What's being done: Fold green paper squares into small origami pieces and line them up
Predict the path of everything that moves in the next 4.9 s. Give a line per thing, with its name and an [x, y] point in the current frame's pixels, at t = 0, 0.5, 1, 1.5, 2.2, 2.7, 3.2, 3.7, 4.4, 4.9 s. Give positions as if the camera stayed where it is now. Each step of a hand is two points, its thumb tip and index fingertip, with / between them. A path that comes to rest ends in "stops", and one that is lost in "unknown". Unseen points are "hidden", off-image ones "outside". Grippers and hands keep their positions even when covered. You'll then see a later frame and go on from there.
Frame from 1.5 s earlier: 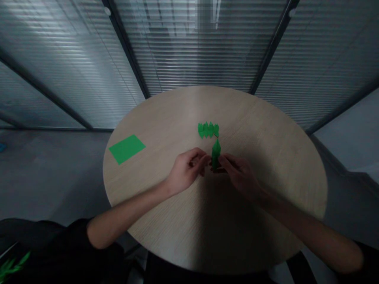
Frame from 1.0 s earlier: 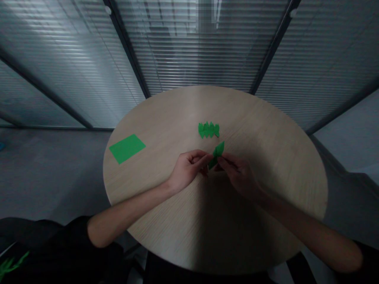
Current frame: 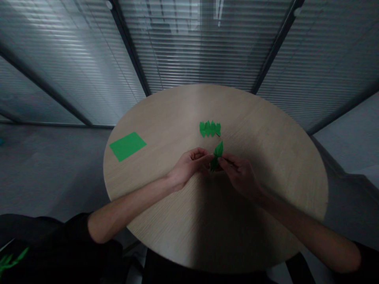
left hand: [215, 156]/[210, 159] [213, 160]/[212, 156] [214, 162]/[211, 159] [211, 162]/[213, 161] [217, 159]/[213, 158] [218, 161]/[212, 160] [218, 158]/[214, 166] [218, 161]/[214, 166] [216, 160]/[210, 158] [215, 165]/[219, 157]

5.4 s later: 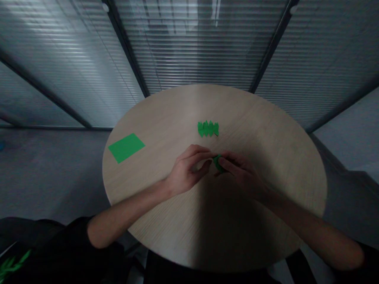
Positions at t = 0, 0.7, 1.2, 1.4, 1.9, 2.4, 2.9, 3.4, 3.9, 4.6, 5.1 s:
green folded paper origami piece: [217, 163] [215, 163] [215, 163] [215, 163] [216, 163] [214, 163] [215, 161] [214, 164] [215, 161] [215, 155] [214, 153]
left hand: [210, 162]/[218, 156] [210, 163]/[215, 160] [212, 162]/[215, 161] [213, 162]/[214, 163] [216, 162]/[214, 160] [215, 164]/[213, 165] [217, 166]/[215, 169] [216, 168]/[210, 173] [218, 162]/[214, 173] [214, 161]/[210, 160] [209, 158]/[212, 159]
right hand: [218, 159]/[216, 164] [216, 161]/[215, 167] [216, 160]/[216, 160] [215, 162]/[214, 161] [216, 160]/[219, 161] [215, 158]/[216, 163] [218, 155]/[218, 160] [216, 162]/[221, 172] [218, 158]/[222, 171] [220, 155]/[217, 165] [217, 157]/[210, 162]

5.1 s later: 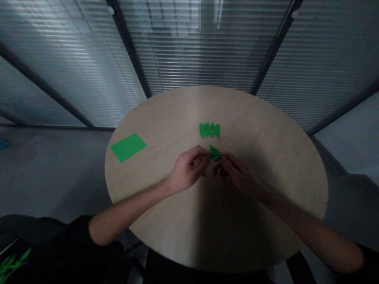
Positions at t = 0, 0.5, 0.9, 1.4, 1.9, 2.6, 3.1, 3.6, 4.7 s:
green folded paper origami piece: [216, 154] [214, 157] [214, 165] [218, 166] [218, 169] [219, 170] [219, 170] [219, 171] [222, 171]
left hand: [211, 159]/[213, 159] [209, 158]/[207, 162] [211, 159]/[208, 163] [212, 157]/[213, 157] [212, 158]/[214, 157] [215, 158]/[214, 158] [210, 163]/[210, 161] [211, 165]/[210, 162] [212, 168]/[215, 166]
right hand: [218, 158]/[211, 163] [218, 161]/[217, 158] [216, 168]/[214, 162] [215, 165]/[216, 167] [215, 166]/[215, 168] [215, 168]/[216, 170] [216, 166]/[217, 168] [214, 166]/[215, 167] [216, 164]/[221, 168]

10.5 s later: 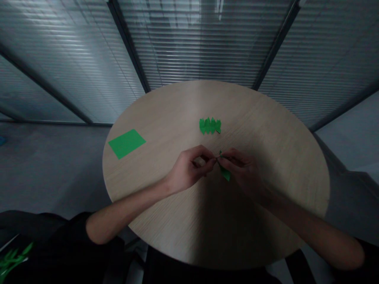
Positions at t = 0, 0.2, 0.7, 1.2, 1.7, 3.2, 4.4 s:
green folded paper origami piece: [223, 167] [222, 166] [223, 168] [220, 166] [214, 164] [213, 157] [215, 157]
left hand: [216, 160]/[214, 163] [217, 160]/[213, 161] [217, 161]/[213, 163] [215, 159]/[211, 160] [213, 154]/[207, 156] [216, 156]/[208, 160] [215, 155]/[210, 160]
right hand: [218, 159]/[220, 164] [218, 158]/[218, 160] [217, 159]/[219, 163] [215, 158]/[217, 164] [215, 161]/[214, 161] [220, 156]/[217, 155] [217, 155]/[216, 159]

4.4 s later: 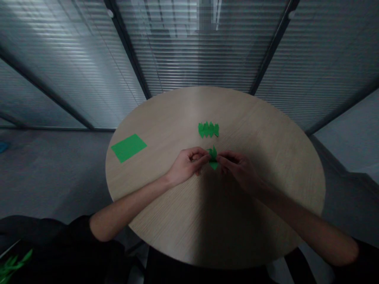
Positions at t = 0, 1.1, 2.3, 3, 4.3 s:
green folded paper origami piece: [213, 159] [211, 159] [203, 150] stops
left hand: [213, 157]/[209, 161] [212, 156]/[207, 160] [198, 149]/[199, 151] [189, 137]/[194, 138] [194, 133]/[198, 143]
right hand: [215, 157]/[215, 161] [213, 158]/[214, 163] [226, 147]/[224, 150] stops

